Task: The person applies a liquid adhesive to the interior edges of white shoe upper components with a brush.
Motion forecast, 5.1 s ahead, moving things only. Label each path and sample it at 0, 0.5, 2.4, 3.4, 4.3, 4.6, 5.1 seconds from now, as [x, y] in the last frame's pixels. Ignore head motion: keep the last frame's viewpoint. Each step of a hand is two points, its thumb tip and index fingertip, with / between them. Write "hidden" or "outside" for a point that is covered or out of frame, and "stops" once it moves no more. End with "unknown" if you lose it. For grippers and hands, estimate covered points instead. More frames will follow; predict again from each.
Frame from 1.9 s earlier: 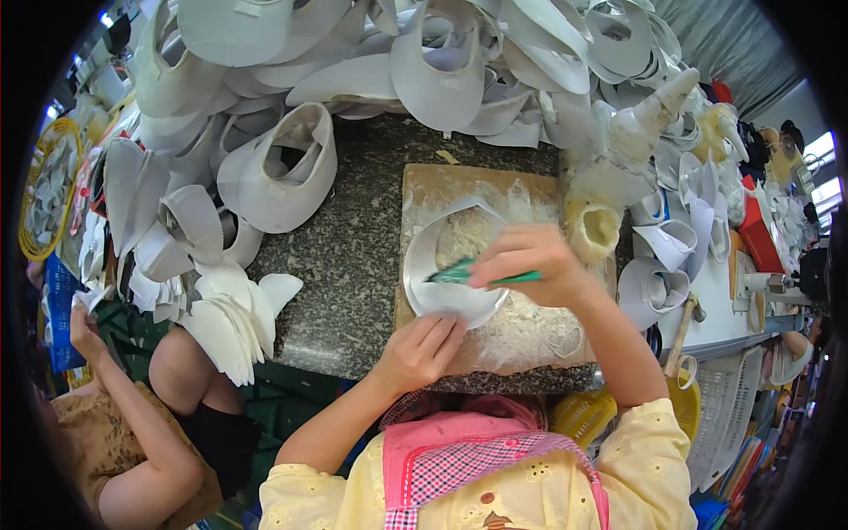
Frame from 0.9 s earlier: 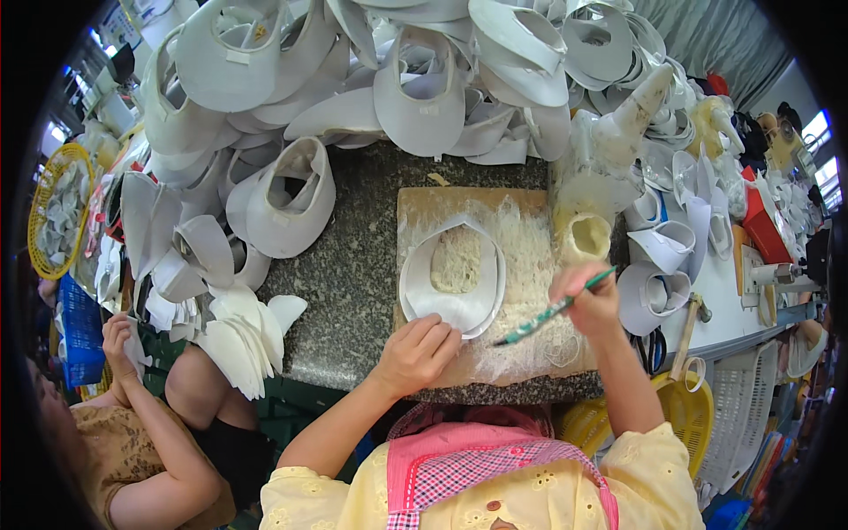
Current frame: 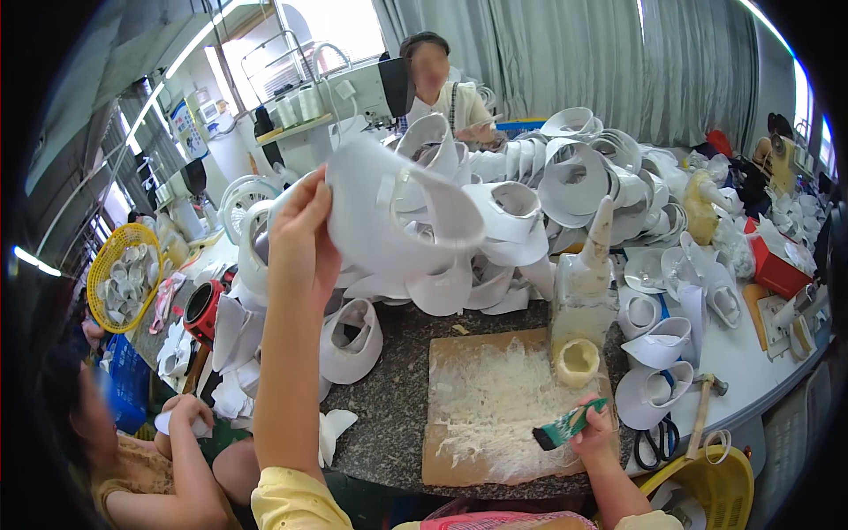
green glue brush: [567, 424] [563, 415] hidden hidden [726, 388] [709, 418] [735, 361]
white shoe upper: [398, 212] [415, 168] stops
white shoe upper: [659, 342] [659, 342] hidden hidden [673, 356] [668, 373] [628, 362]
left hand: [326, 185]/[339, 167] [462, 209]/[446, 191] [465, 429]/[466, 422] [502, 436]/[504, 426] [605, 434]/[629, 409] [648, 356]/[661, 334] [578, 396]/[574, 359]

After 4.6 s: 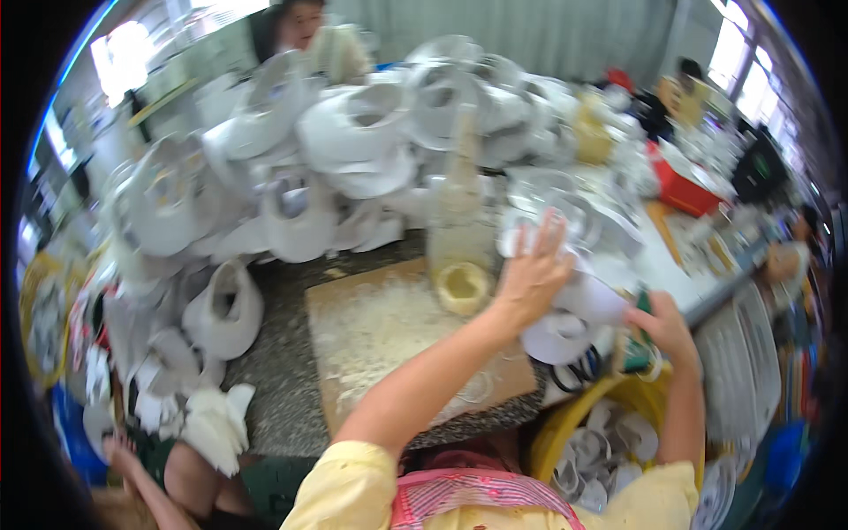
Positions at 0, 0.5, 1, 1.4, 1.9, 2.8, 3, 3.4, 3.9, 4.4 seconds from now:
green glue brush: [639, 338] [659, 278] [637, 245] [625, 254] [600, 272] [415, 314] [383, 328] [385, 352] [415, 393] [392, 361]
white shoe upper: [583, 291] [500, 305] [364, 351] [369, 344] [369, 362] [336, 379] [309, 377] [326, 398] [322, 455] [340, 371]
left hand: [557, 274]/[568, 250] [468, 323]/[452, 279] [357, 357]/[335, 339] [357, 367]/[341, 350] [353, 368]/[364, 343] [329, 391]/[318, 363] [305, 391]/[291, 368] [307, 409]/[298, 388] [322, 447]/[314, 429] [125, 380]/[123, 375]
right hand: [628, 315]/[636, 320] [663, 253]/[662, 249] [638, 211]/[636, 197] [627, 212]/[627, 206] [601, 242]/[598, 250] [399, 314]/[379, 313] [366, 339]/[350, 317] [375, 381]/[368, 374] [408, 441]/[390, 406] [383, 394]/[379, 377]

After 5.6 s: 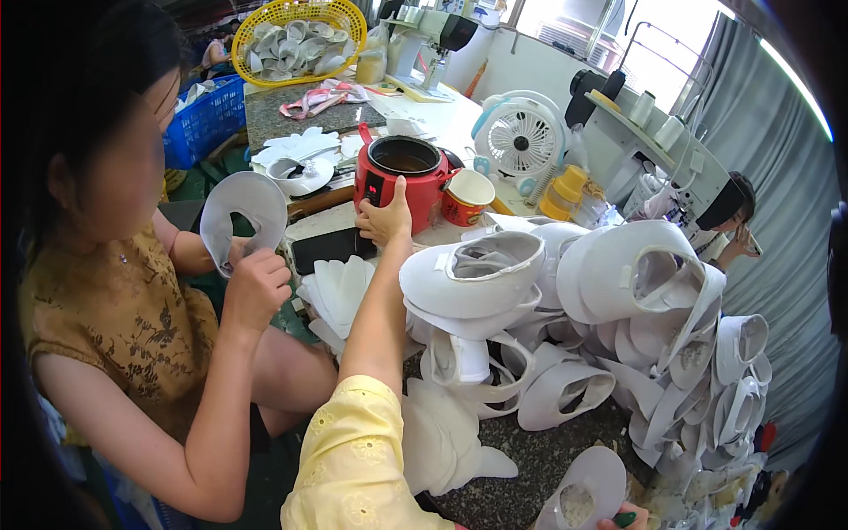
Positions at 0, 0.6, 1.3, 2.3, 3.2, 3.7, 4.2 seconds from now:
green glue brush: [624, 519] [628, 524] [626, 527] outside outside [613, 500] outside
white shoe upper: [583, 493] [589, 495] [587, 498] [603, 477] [598, 495] [567, 512] [562, 510]
left hand: [405, 178]/[366, 203] [404, 179]/[367, 208] [399, 177]/[371, 205] [540, 511]/[557, 505] [562, 524]/[572, 521] outside outside
right hand: [599, 521]/[603, 517] [603, 523]/[607, 517] [600, 528]/[604, 519] outside outside [611, 507]/[615, 501] outside

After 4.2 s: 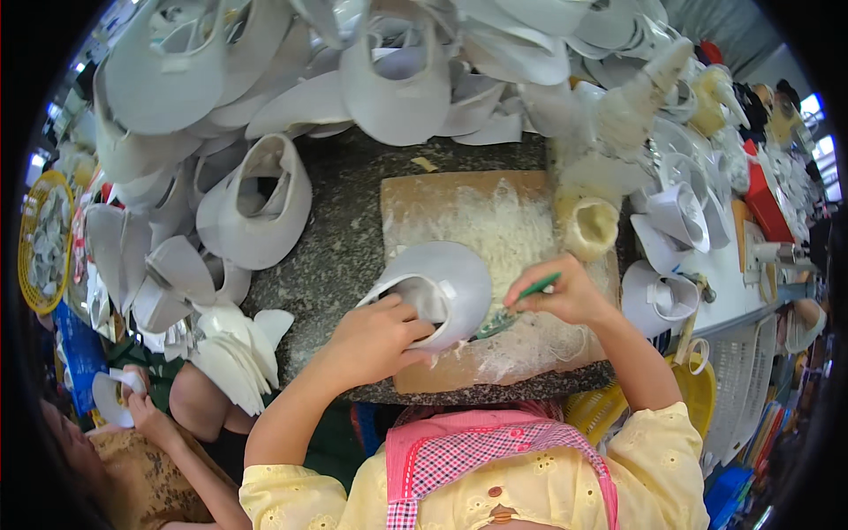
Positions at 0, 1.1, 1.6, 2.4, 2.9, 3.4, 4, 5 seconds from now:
green glue brush: [514, 305] [530, 250] [497, 232] [633, 249] [548, 272] [507, 328] [539, 297] [492, 257]
white shoe upper: [431, 294] [413, 251] [402, 262] [416, 235] [453, 286] [450, 262] [454, 257] [457, 226]
left hand: [425, 362]/[428, 339] [332, 259]/[420, 242] [301, 269]/[402, 242] [404, 283]/[398, 264] [473, 295]/[460, 248] [317, 216]/[443, 210] [412, 247]/[403, 229] [408, 253]/[416, 239]
right hand: [521, 304]/[511, 297] [548, 252]/[546, 236] [511, 240]/[510, 221] [653, 247]/[658, 237] [558, 283]/[562, 269] [514, 327]/[509, 324] [543, 317]/[543, 311] [508, 268]/[497, 266]

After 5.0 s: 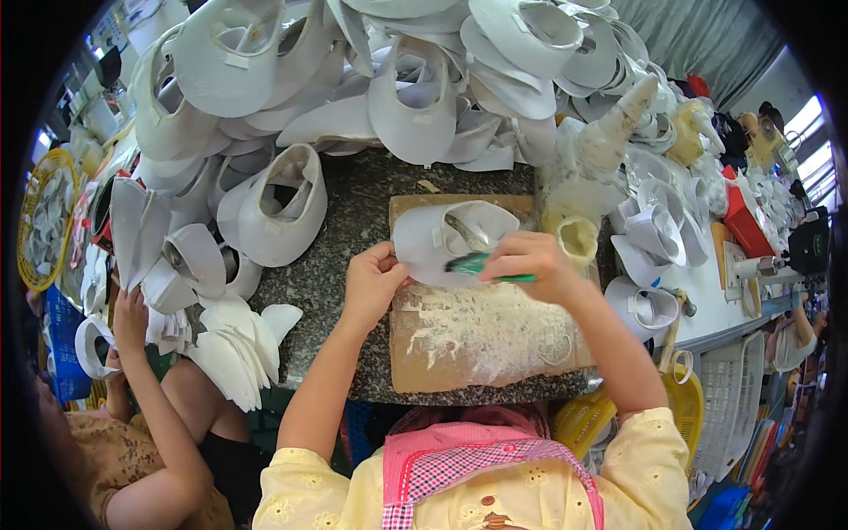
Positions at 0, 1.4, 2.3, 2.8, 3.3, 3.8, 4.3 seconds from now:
green glue brush: [485, 268] [612, 248] [509, 318] [621, 274] [501, 251] [507, 260] [445, 273]
white shoe upper: [453, 242] [426, 243] [486, 275] [446, 252] [471, 269] [451, 283] [432, 295]
left hand: [408, 265]/[416, 253] [345, 273]/[346, 252] [440, 276]/[465, 246] [437, 305]/[456, 287] [465, 363]/[475, 346] [446, 371]/[457, 351] [427, 364]/[434, 346]
right hand: [499, 279]/[490, 276] [616, 247]/[621, 236] [516, 321]/[514, 313] [632, 270]/[632, 261] [500, 252]/[501, 242] [509, 251]/[510, 246] [450, 277]/[441, 270]

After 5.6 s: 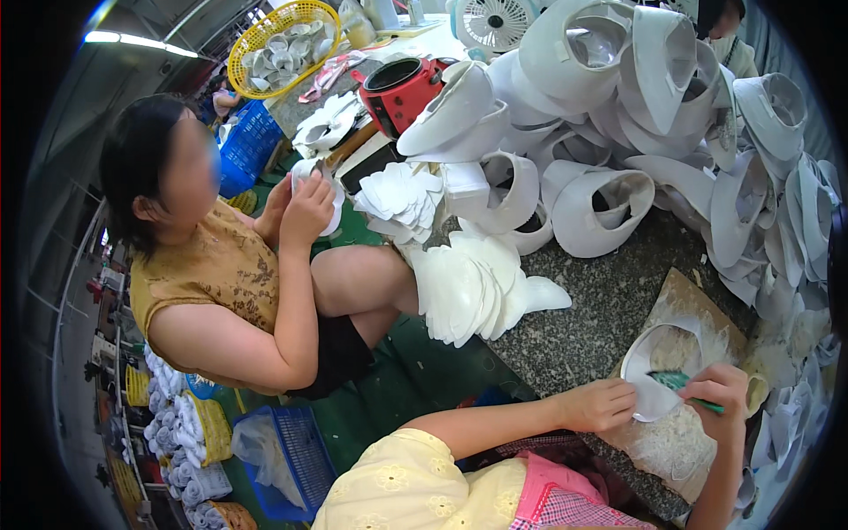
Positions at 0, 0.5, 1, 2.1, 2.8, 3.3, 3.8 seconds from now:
green glue brush: [681, 387] [682, 389] [674, 407] [702, 455] [707, 456] [750, 515] hidden
white shoe upper: [665, 371] [666, 375] [659, 366] [725, 199] [707, 50] [717, 46] [717, 46]
left hand: [615, 420]/[626, 407] [618, 424]/[631, 412] [607, 413]/[622, 404] [700, 129]/[698, 103] [695, 56]/[678, 34] [696, 381]/[720, 377] [697, 431]/[714, 413]
right hand: [684, 409]/[683, 398] [681, 412]/[681, 404] [676, 420]/[673, 415] [724, 441]/[721, 434] [729, 459]/[726, 449] unknown

